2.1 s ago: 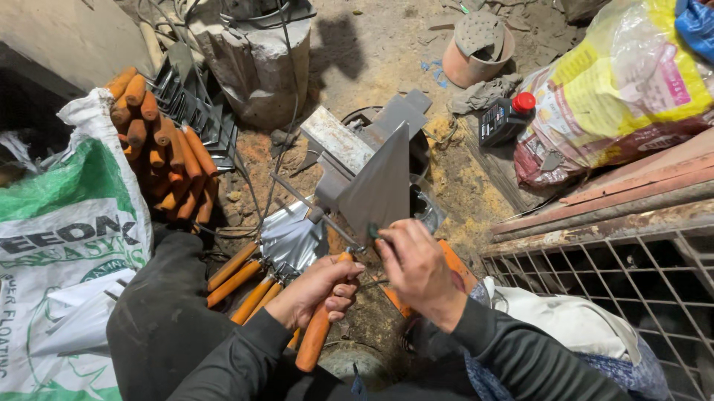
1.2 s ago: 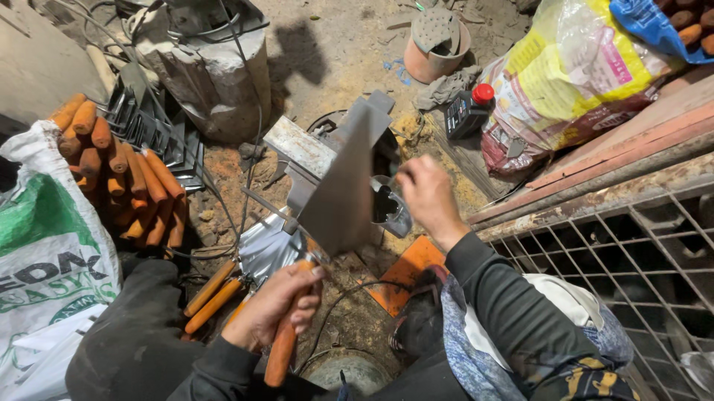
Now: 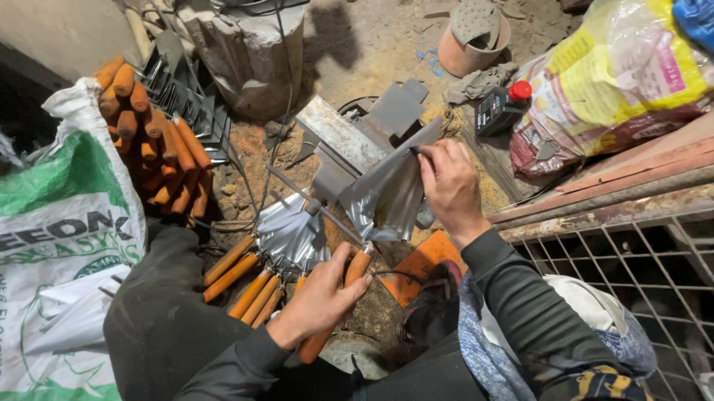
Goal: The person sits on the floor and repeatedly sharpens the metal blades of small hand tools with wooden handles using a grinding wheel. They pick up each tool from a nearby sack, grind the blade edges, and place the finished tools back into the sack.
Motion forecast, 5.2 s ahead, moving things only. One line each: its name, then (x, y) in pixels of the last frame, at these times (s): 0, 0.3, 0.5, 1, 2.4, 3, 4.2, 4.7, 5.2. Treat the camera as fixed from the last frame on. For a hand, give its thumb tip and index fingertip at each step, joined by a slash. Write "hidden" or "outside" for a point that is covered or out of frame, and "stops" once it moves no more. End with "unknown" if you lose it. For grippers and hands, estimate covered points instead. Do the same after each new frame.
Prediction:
pointed steel trowel with orange handle: (376, 219) (378, 222) (384, 226) (371, 214) (389, 228) (387, 245) (391, 235) (395, 240) (387, 240)
small dark green pad: (414, 150) (432, 147) (443, 145) hidden (457, 147) hidden hidden (405, 185) hidden
left hand: (370, 278)/(358, 260) (368, 283)/(355, 266) (368, 288)/(355, 273) (364, 271)/(356, 260) (364, 290)/(360, 269) (377, 305)/(369, 286) (372, 298)/(360, 281) (372, 303)/(362, 282) (368, 297)/(358, 280)
right hand: (414, 165)/(415, 157) (403, 194)/(401, 188) (439, 166)/(441, 159) (389, 219)/(387, 208) (461, 160)/(464, 154) (387, 233)/(383, 222) (376, 238)/(370, 225) (403, 201)/(406, 193) (440, 189)/(443, 182)

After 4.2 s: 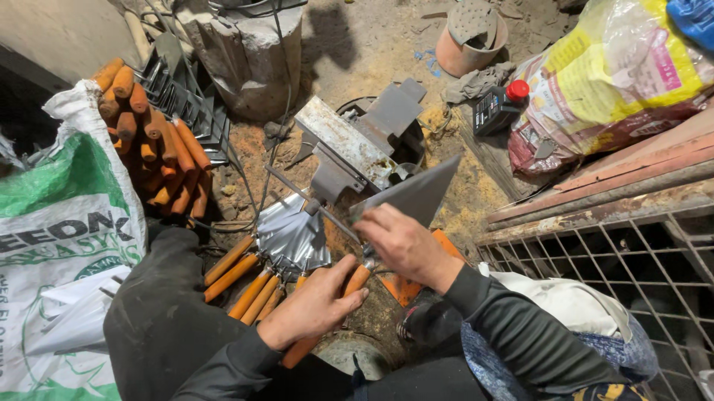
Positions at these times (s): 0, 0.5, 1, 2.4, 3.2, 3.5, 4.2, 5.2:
pointed steel trowel with orange handle: (385, 228) (389, 234) (381, 234) (358, 211) (357, 203) (357, 200) (365, 203) (381, 222)
small dark green pad: hidden (398, 177) hidden (366, 224) (360, 216) (378, 209) (389, 206) hidden
left hand: (367, 293)/(355, 276) (367, 298)/(356, 277) (363, 292)/(353, 276) (353, 261)/(339, 261) (360, 257)/(344, 251) (360, 257)/(342, 247) (361, 267)/(345, 257) (370, 289)/(350, 276)
right hand: (370, 232)/(363, 220) (396, 194)/(399, 186) (434, 180)/(436, 174) (377, 235)/(371, 222) (368, 236)/(362, 222) (387, 222)/(383, 206) (396, 214)/(394, 199) (369, 238)/(362, 225)

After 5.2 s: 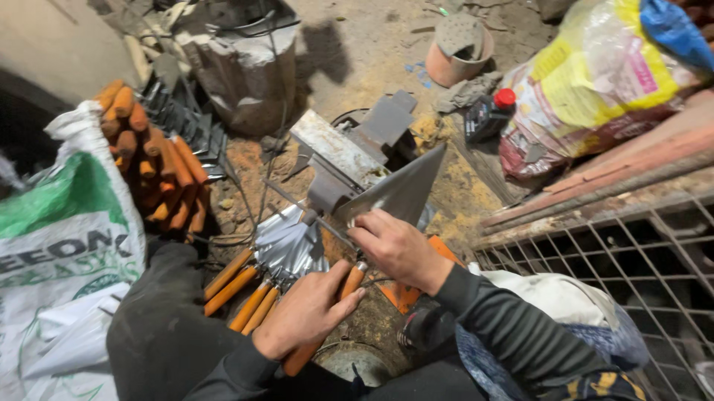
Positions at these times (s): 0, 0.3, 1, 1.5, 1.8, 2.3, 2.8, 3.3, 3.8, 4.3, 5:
pointed steel trowel with orange handle: (374, 228) (386, 246) (42, 398) (92, 357) hidden hidden hidden hidden hidden hidden hidden
pointed steel trowel with orange handle: hidden hidden hidden hidden (272, 259) (296, 258) (287, 267) (295, 222) (297, 206) (318, 227) (335, 238)
small dark green pad: hidden hidden hidden (389, 156) (383, 168) (418, 170) (420, 188) (411, 176) (392, 186) (381, 202) hidden
left hand: (364, 295)/(345, 283) (371, 310)/(353, 299) (61, 383)/(71, 397) (144, 326)/(151, 331) (92, 221)/(91, 237) (305, 275)/(299, 274) (303, 283)/(293, 285) (294, 257)/(277, 260) (307, 258)/(289, 253) (327, 277)/(315, 268) (337, 302)/(333, 283)
right hand: (363, 244)/(355, 232) (448, 165)/(447, 164) (420, 167)/(422, 166) (396, 168)/(398, 165) (387, 170)/(390, 167) (426, 165)/(425, 158) (424, 180)/(420, 173) (415, 185)/(416, 171) (400, 200)/(403, 195) (380, 216)/(377, 202) (369, 219)/(359, 210)

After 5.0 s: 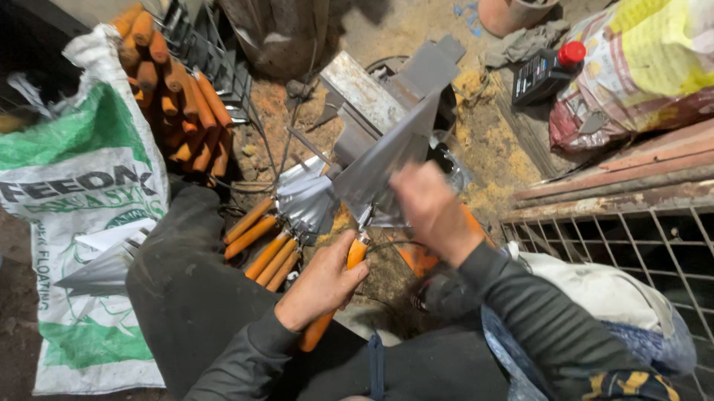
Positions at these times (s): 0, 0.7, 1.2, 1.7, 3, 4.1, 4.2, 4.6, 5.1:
pointed steel trowel with orange handle: (371, 200) (365, 198) (363, 196) (386, 205) (374, 220) (379, 223) (377, 222) (382, 219) (369, 217)
small dark green pad: hidden hidden hidden hidden hidden hidden hidden (472, 125) (410, 176)
left hand: (367, 266)/(363, 246) (364, 260)/(352, 251) (363, 255)/(350, 236) (369, 272)/(366, 249) (363, 280)/(357, 255) (364, 283)/(359, 252) (365, 283)/(360, 254) (360, 282)/(357, 251) (359, 276)/(353, 252)
right hand: (407, 181)/(397, 171) (398, 198)/(393, 183) (400, 212)/(396, 198) (444, 144)/(441, 135) (374, 232)/(360, 219) (405, 175)/(404, 164) (381, 201)/(375, 188) (470, 128)/(473, 123) (381, 223)/(370, 212)

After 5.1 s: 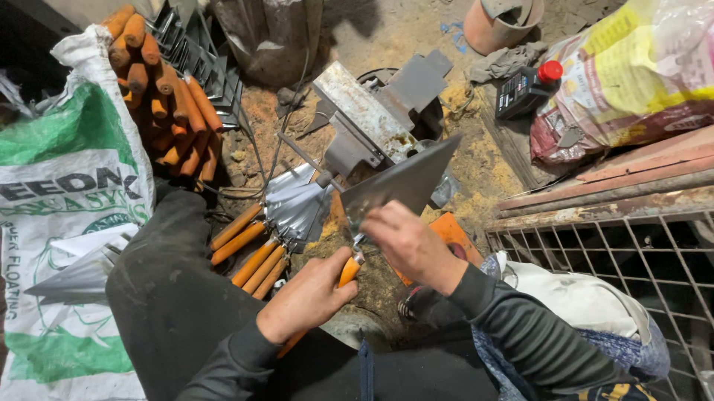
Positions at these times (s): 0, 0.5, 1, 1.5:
pointed steel trowel with orange handle: (368, 226) (371, 221) (364, 218) (356, 201)
small dark green pad: (409, 187) (348, 235) (361, 238) hidden
left hand: (357, 285)/(350, 261) (350, 275)/(339, 263) (358, 272)/(341, 261) (365, 258)/(359, 261)
right hand: (379, 232)/(369, 221) (370, 246)/(356, 231) (374, 241)/(367, 231) (364, 244)/(362, 227)

